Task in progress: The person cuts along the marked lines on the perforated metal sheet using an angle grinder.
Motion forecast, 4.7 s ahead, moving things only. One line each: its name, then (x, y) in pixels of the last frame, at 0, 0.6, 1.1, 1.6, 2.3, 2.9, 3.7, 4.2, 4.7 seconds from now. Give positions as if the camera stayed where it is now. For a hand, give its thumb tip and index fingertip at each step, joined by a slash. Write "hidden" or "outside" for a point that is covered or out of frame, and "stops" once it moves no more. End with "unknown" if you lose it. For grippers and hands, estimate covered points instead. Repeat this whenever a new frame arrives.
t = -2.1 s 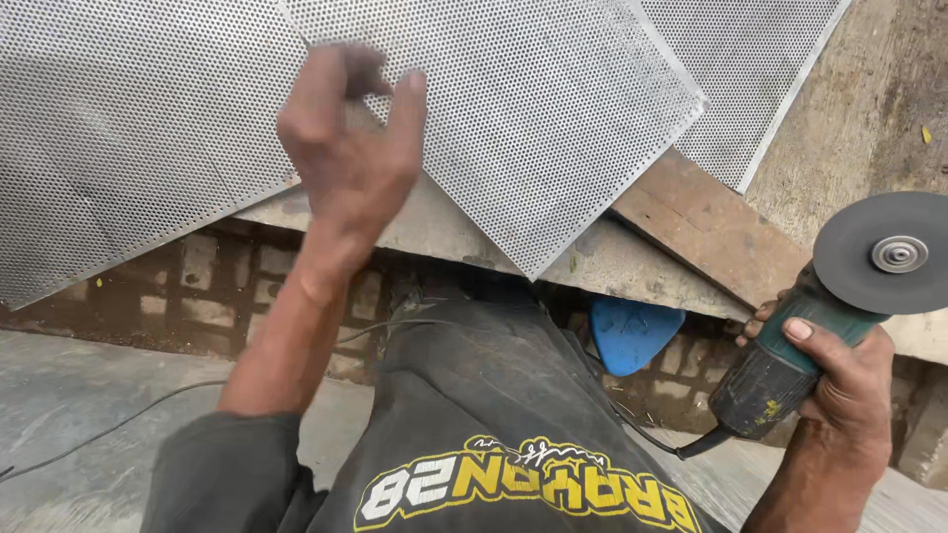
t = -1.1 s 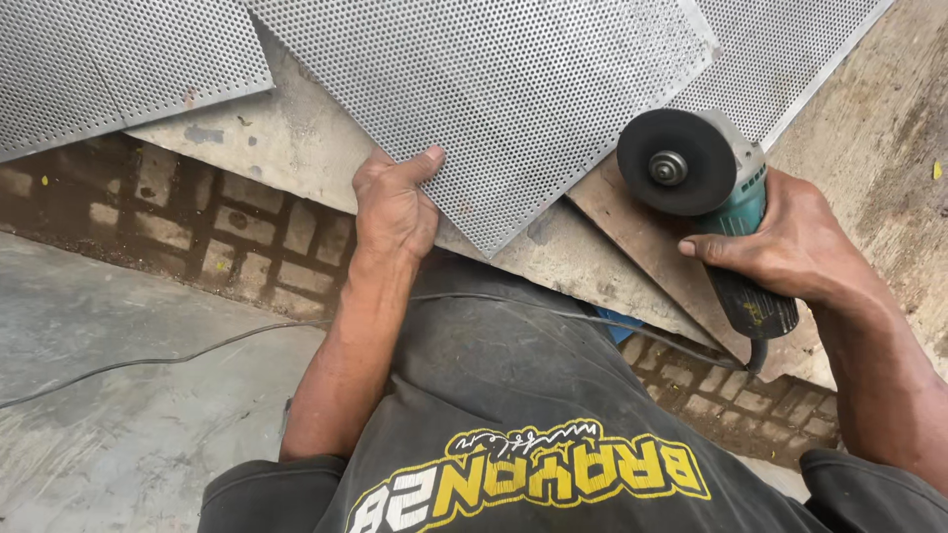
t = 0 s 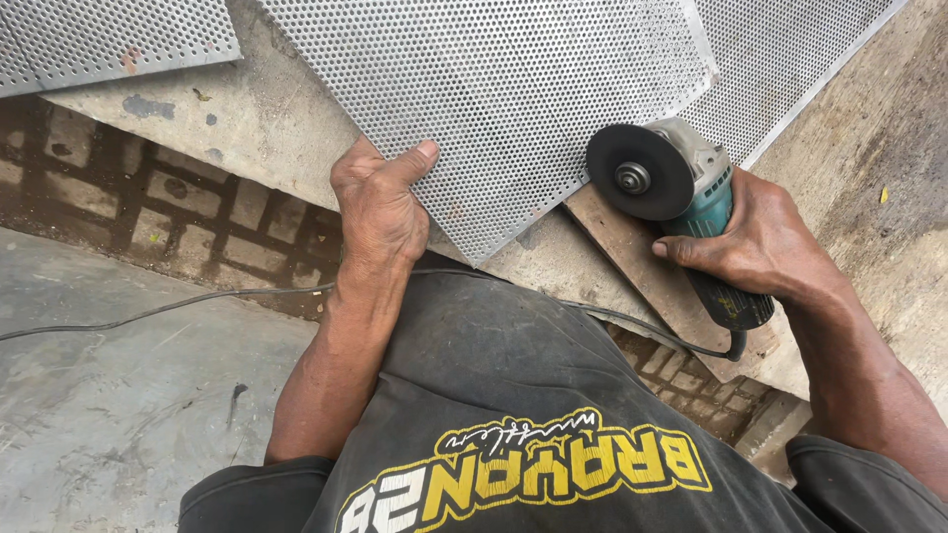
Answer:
teal and black angle grinder: (701, 213) (698, 213) (695, 217) (697, 215) (695, 215) (691, 200) (686, 188) (680, 176) (677, 171)
right hand: (660, 248)/(676, 182) (655, 248)/(672, 172) (658, 248)/(674, 185) (653, 245)/(675, 181) (649, 248)/(674, 178) (643, 235)/(672, 177) (638, 225)/(667, 172) (627, 217)/(657, 158) (626, 214)/(654, 161)

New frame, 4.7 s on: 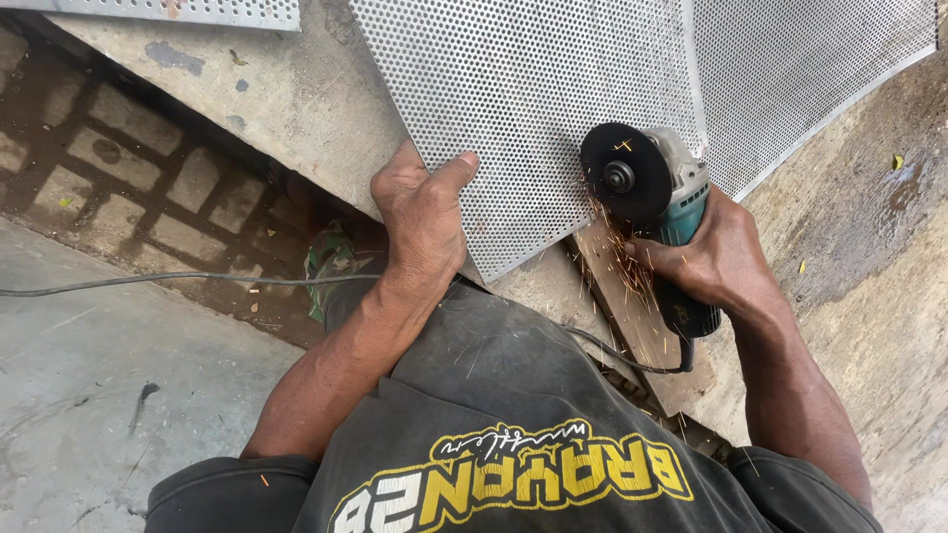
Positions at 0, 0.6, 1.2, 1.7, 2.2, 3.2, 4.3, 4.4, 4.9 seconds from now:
teal and black angle grinder: (681, 218) (680, 204) (679, 193) (678, 182) (678, 171) (676, 147) (672, 126) (672, 124) (669, 109)
small rectangular perforated metal sheet: (523, 68) (519, 65) (517, 58) (511, 49) (514, 41) (513, 33) (516, 23) stops
right hand: (635, 248)/(659, 205) (629, 233)/(652, 194) (620, 232)/(658, 194) (620, 227)/(660, 183) (616, 207)/(659, 164) (617, 191)/(663, 147) (619, 173)/(652, 129) (618, 171)/(649, 118) (620, 160)/(650, 114)

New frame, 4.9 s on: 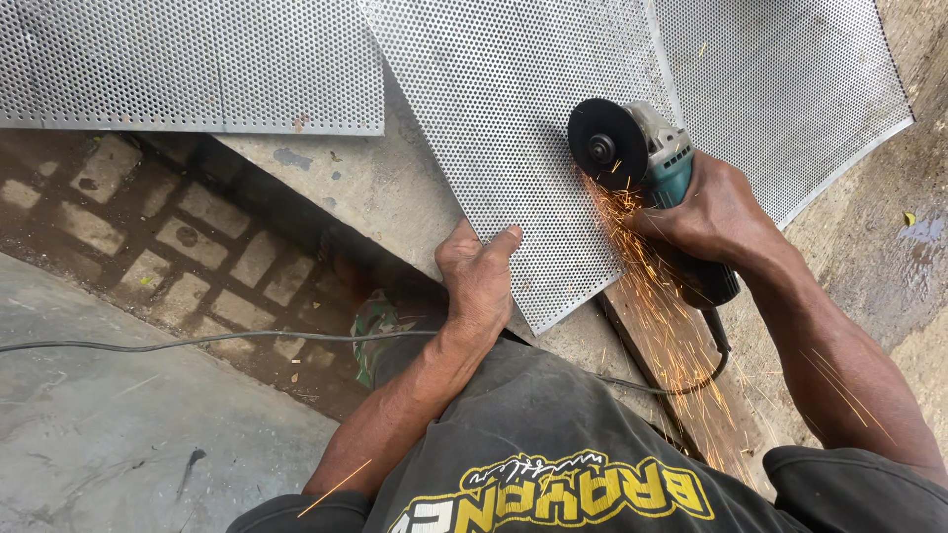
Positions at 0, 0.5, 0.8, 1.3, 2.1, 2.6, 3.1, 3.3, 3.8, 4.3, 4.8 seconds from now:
teal and black angle grinder: (671, 182) (666, 177) (667, 177) (669, 182) (662, 164) (661, 164) (658, 158) (658, 153) (655, 150) (659, 155) (663, 154)
small rectangular perforated metal sheet: (541, 123) (540, 123) (541, 123) (542, 126) (541, 124) (543, 124) (553, 129) (554, 134) (553, 135) (557, 140) (562, 136)
left hand: (517, 234)/(509, 216) (519, 228)/(507, 215) (519, 228)/(508, 214) (520, 228)/(508, 216) (520, 229)/(507, 216) (521, 227)/(508, 211) (517, 234)/(505, 200) (519, 234)/(505, 199) (517, 235)/(505, 210) (501, 210)/(464, 224) (487, 139)/(466, 112)
right hand: (635, 224)/(657, 187) (620, 226)/(656, 187) (618, 223)/(655, 184) (625, 223)/(656, 184) (619, 210)/(652, 176) (614, 211)/(649, 174) (629, 201)/(648, 165) (630, 200)/(643, 158) (621, 196)/(643, 145) stops

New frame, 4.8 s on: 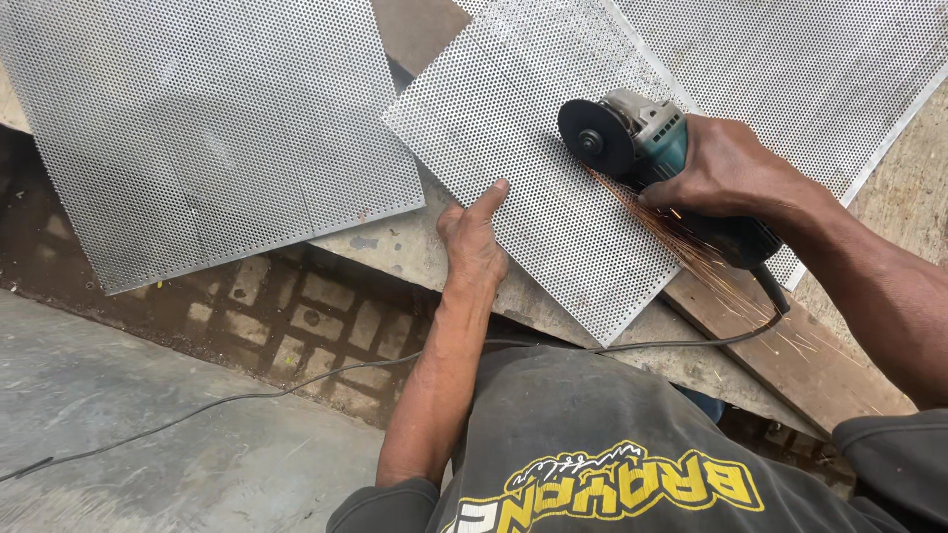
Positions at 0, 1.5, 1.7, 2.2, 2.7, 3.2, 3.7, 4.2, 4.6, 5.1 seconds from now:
teal and black angle grinder: (670, 154) (662, 150) (656, 142) (645, 131) (642, 128) (635, 119) (626, 108) (619, 101) (614, 98) (608, 92)
small rectangular perforated metal sheet: (573, 164) (566, 165) (566, 163) (563, 163) (559, 157) (556, 154) stops
left hand: (508, 188)/(487, 171) (506, 187)/(489, 174) (507, 186)/(489, 172) (506, 185)/(487, 169) (507, 184)/(488, 181) (506, 184)/(477, 200) (506, 182)/(486, 185) (501, 183)/(485, 182) (503, 184)/(486, 185) (507, 187)/(491, 189)
right hand: (643, 203)/(648, 154) (634, 200)/(647, 139) (636, 191)/(644, 142) (629, 180)/(639, 131) (615, 179)/(637, 129) (615, 167)/(632, 125) (602, 160)/(624, 118) (594, 162)/(625, 125) (583, 161)/(618, 120) (580, 151)/(613, 109)

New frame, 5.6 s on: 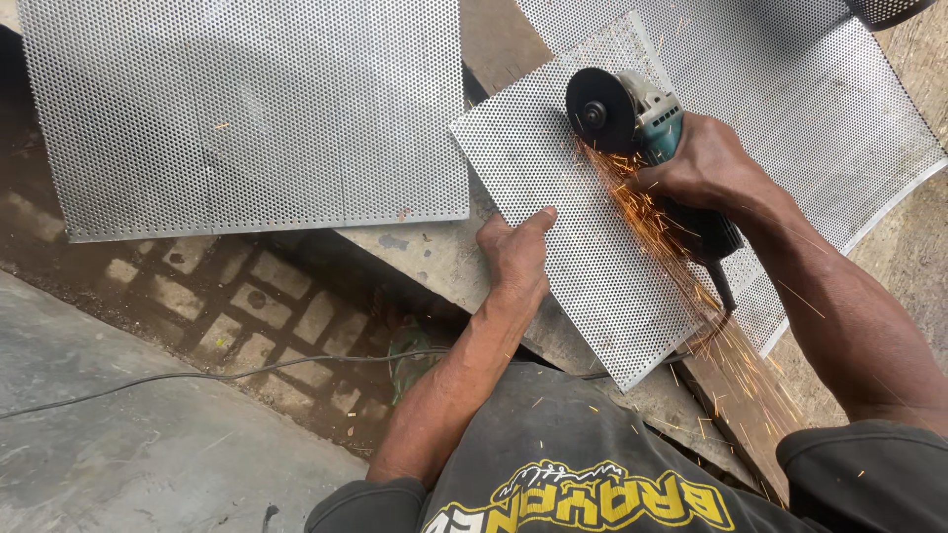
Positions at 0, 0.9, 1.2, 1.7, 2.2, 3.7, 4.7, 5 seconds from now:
teal and black angle grinder: (662, 139) (653, 126) (651, 121) (643, 109) (644, 105) (636, 87) stops
left hand: (545, 223)/(531, 218) (550, 220)/(536, 215) (546, 223)/(535, 216) (547, 220)/(526, 225) (554, 213)/(512, 234) (541, 222)/(530, 216) stops
right hand: (624, 187)/(660, 160) (616, 174)/(650, 146) (615, 176)/(648, 146) (609, 160)/(637, 129) (616, 156)/(637, 126) (603, 145)/(637, 119) (593, 140)/(624, 111) (592, 136)/(620, 110)

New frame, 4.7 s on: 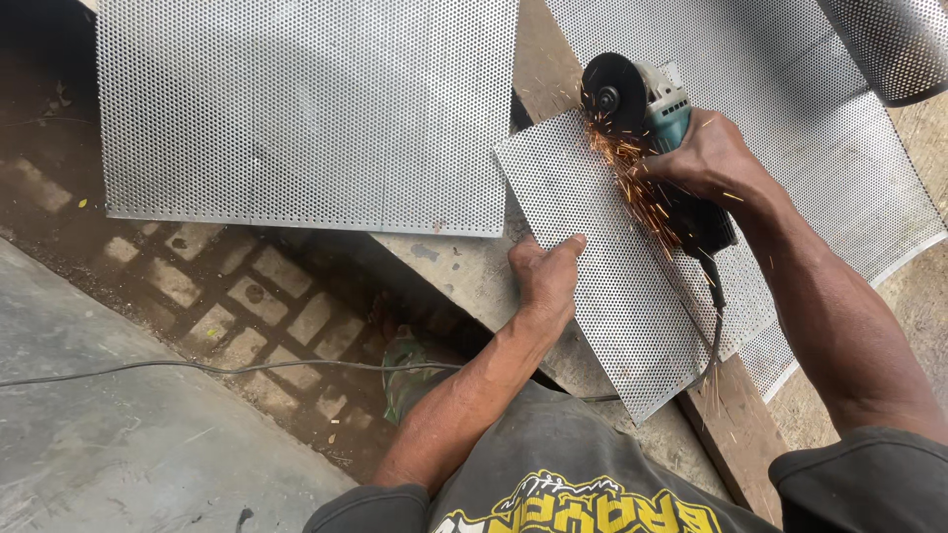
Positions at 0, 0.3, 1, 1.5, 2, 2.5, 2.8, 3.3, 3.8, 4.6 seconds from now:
teal and black angle grinder: (670, 129) (672, 129) (895, 330) (925, 459) (857, 487) (859, 425) (797, 335) (749, 274) (744, 271) (738, 267)
small rectangular perforated metal sheet: (634, 227) (632, 225) (677, 235) (772, 204) (843, 211) (678, 258) (657, 249) (649, 238) stops
left hand: (575, 246)/(564, 244) (573, 245)/(563, 241) (623, 198)/(591, 192) (687, 200)/(673, 162) (707, 198)/(711, 179) (609, 251)/(593, 244) (587, 254)/(574, 249) (587, 252)/(571, 247) (584, 252)/(577, 244) (585, 252)/(577, 239)
right hand: (630, 176)/(660, 152) (631, 172)/(659, 151) (868, 324)/(861, 320) (920, 451)/(888, 431) (883, 471)/(857, 444) (829, 418)/(814, 405) (768, 353)/(786, 330) (726, 302)/(732, 266) (721, 298)/(729, 262) (715, 295)/(730, 254)

